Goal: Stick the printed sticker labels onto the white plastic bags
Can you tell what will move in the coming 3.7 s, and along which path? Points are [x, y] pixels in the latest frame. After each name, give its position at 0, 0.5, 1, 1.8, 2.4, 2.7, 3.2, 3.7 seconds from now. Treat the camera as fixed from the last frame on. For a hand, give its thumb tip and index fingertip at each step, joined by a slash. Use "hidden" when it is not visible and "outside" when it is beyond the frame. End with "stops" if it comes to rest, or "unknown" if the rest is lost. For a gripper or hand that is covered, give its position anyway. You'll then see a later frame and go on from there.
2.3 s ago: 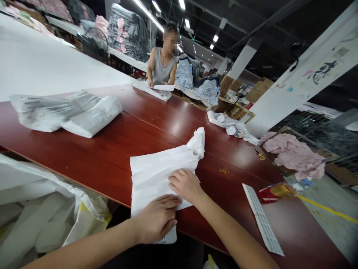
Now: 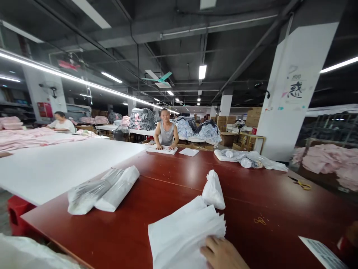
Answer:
printed sticker label sheet: hidden hidden [205, 257] outside outside outside outside outside
stack of white plastic bags: [183, 235] [185, 227] [183, 225] [186, 228] [184, 231] [181, 228] [181, 228] [183, 243]
small white sticker label: hidden hidden hidden hidden [242, 250] [234, 262] [228, 260] hidden
right hand: [197, 259]/[193, 257] [205, 231]/[202, 239] [214, 235]/[208, 240] [206, 249]/[202, 244] [244, 244]/[247, 249] [236, 262]/[239, 265] [237, 259]/[229, 258] [208, 263]/[203, 255]

